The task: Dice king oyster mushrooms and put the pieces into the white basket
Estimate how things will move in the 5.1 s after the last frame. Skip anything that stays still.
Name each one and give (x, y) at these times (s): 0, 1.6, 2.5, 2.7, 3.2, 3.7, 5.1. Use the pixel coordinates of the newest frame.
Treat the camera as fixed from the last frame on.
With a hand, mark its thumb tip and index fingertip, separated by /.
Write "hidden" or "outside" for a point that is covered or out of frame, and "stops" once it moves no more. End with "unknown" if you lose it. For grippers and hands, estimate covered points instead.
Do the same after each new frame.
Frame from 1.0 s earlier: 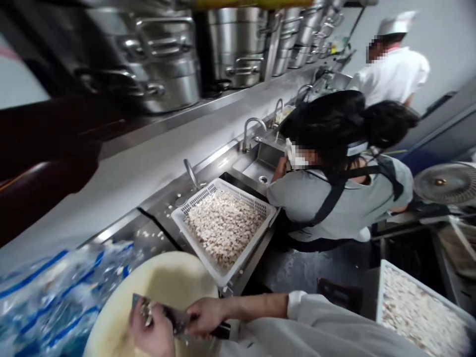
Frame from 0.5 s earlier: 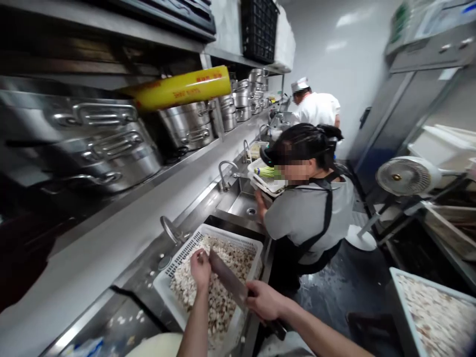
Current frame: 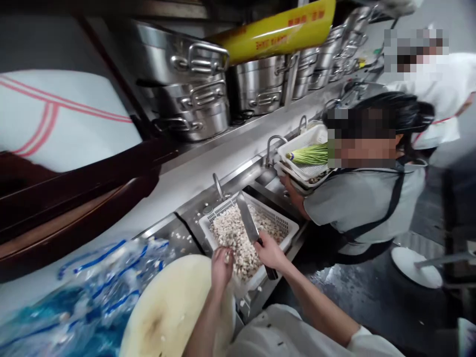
steel cleaver with black handle: (248, 221) (176, 305) (191, 313) (178, 318) (171, 329) (165, 327) (167, 326)
king oyster mushroom: hidden outside (170, 325) (172, 325) (169, 327) (165, 330) (170, 324)
left hand: (231, 252)/(232, 252) outside (177, 340)/(172, 327) (173, 336)/(169, 325) (173, 334)/(169, 322) (174, 334)/(168, 323) (169, 335)/(167, 325)
right hand: (254, 241)/(252, 241) (201, 320)/(202, 312) (215, 316)/(219, 325) (205, 325)/(211, 327) (192, 343)/(201, 339) (187, 345)/(194, 338) (184, 341)/(193, 337)

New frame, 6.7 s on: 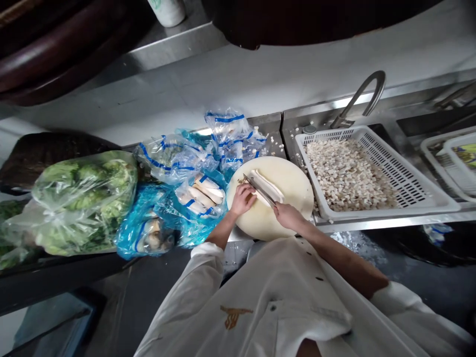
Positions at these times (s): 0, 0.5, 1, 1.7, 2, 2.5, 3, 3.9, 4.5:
steel cleaver with black handle: (260, 190) (261, 189) (261, 191) (260, 192) (281, 181) (301, 192) (293, 190) (274, 192) (266, 184)
king oyster mushroom: (261, 187) (260, 189) (259, 189) (263, 187) (265, 192) (265, 194) (252, 197) (261, 197) (262, 196)
left hand: (256, 195)/(255, 192) (256, 196)/(255, 192) (256, 196)/(255, 192) (255, 195)/(253, 192) (251, 197)/(258, 187) (251, 201)/(259, 196) (254, 199)/(244, 200) (267, 194)/(268, 187) (264, 193)/(264, 187)
right hand: (275, 207)/(277, 209) (277, 207)/(278, 210) (277, 209)/(278, 211) (271, 207)/(271, 209) (297, 206)/(295, 208) (311, 214)/(309, 215) (307, 212)/(305, 212) (287, 204)/(291, 208) (280, 198)/(284, 201)

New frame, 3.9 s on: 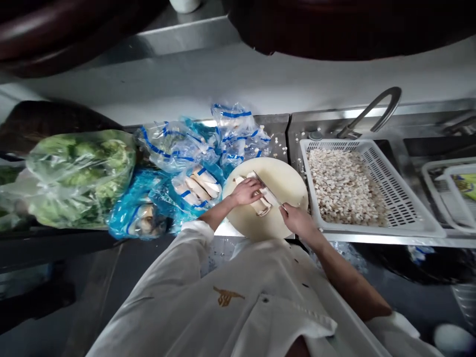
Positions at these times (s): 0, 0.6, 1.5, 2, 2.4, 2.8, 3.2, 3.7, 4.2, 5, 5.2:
steel cleaver with black handle: (270, 195) (264, 186) (263, 187) (260, 182) (262, 183) (263, 194) (254, 188) (256, 189) (254, 194) (252, 190) (253, 189)
left hand: (263, 196)/(265, 189) (261, 195)/(261, 189) (259, 195)/(259, 190) (259, 194)/(260, 189) (258, 197)/(261, 191) (255, 206)/(256, 196) (255, 206)/(256, 196) (255, 206)/(256, 197) (255, 207)/(255, 197) (251, 202)/(253, 196) (251, 202)/(252, 196)
right hand: (281, 209)/(285, 212) (276, 202)/(278, 205) (276, 205)/(279, 210) (272, 200)/(274, 205) (274, 199)/(276, 203) (273, 212)/(278, 216) (266, 206)/(270, 208) stops

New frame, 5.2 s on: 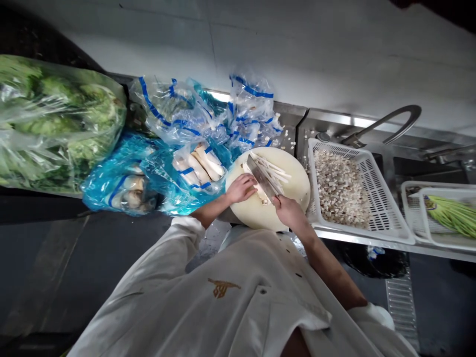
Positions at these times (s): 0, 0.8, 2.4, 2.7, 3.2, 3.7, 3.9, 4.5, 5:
steel cleaver with black handle: (262, 178) (258, 169) (294, 191) (293, 197) (297, 195) (300, 200) (310, 196) (292, 177) (288, 174)
king oyster mushroom: (263, 178) (263, 178) (271, 178) (267, 176) (268, 177) (266, 178) (268, 181) (269, 187) (270, 186)
left hand: (257, 191)/(259, 185) (256, 189)/(258, 185) (273, 183)/(269, 163) (272, 175)/(262, 159) (259, 211)/(263, 208) (276, 172)/(259, 158) (275, 184)/(272, 165) (271, 195)/(269, 174) (271, 196)/(270, 176)
right hand: (273, 198)/(275, 203) (269, 188)/(268, 194) (297, 211)/(297, 216) (299, 216)/(302, 221) (301, 217)/(299, 220) (303, 222)/(302, 228) (312, 218)/(309, 223) (304, 197)/(300, 199) (297, 193)/(295, 196)

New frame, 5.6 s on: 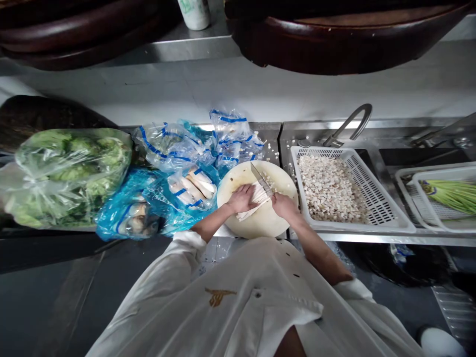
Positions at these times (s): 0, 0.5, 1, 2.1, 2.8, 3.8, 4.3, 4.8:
steel cleaver with black handle: (262, 180) (260, 182) (254, 187) (247, 193) (241, 192) (237, 199) (233, 197) (237, 191)
left hand: (258, 204)/(255, 186) (254, 204)/(257, 193) (250, 206)/(255, 197) (246, 208)/(248, 201) (241, 206)/(242, 200) (235, 208)/(237, 205) (233, 213)/(236, 210) (238, 224)/(240, 212)
right hand: (274, 198)/(276, 201) (270, 201)/(272, 203) (267, 204)/(270, 207) (258, 208)/(262, 211) (252, 211)/(256, 214) (244, 217)/(248, 220) (242, 216)/(245, 220) (248, 213)/(250, 218)

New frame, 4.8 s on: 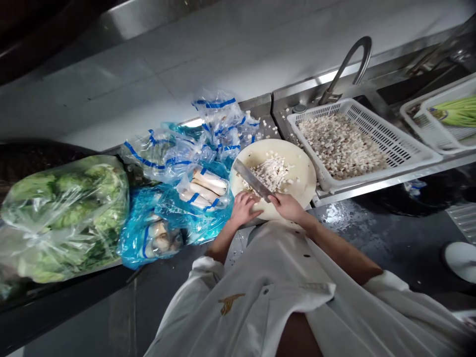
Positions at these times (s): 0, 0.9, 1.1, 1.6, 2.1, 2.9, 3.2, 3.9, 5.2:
steel cleaver with black handle: (251, 178) (302, 188) (296, 198) (372, 171) (442, 162) (311, 158) (280, 165) (299, 191) (324, 148)
king oyster mushroom: (271, 175) (272, 171) (277, 169) (309, 161) (309, 161) (272, 169) (271, 169) (289, 163) (274, 169)
scoop of diced mushroom: hidden (280, 181) (280, 183) (358, 145) (366, 155) hidden hidden hidden hidden
left hand: (262, 211)/(260, 199) (294, 183)/(290, 170) (288, 180)/(285, 173) (359, 143)/(358, 138) (379, 146)/(372, 142) (268, 190)/(252, 175) (272, 171)/(260, 158) (287, 170)/(283, 166) (290, 200)/(286, 189)
right hand: (271, 196)/(273, 201) (308, 198)/(315, 207) (302, 202)/(308, 209) (387, 187)/(382, 189) (445, 185)/(436, 195) (321, 177)/(317, 177) (300, 184)/(295, 182) (307, 199)/(309, 199) (331, 169)/(337, 174)

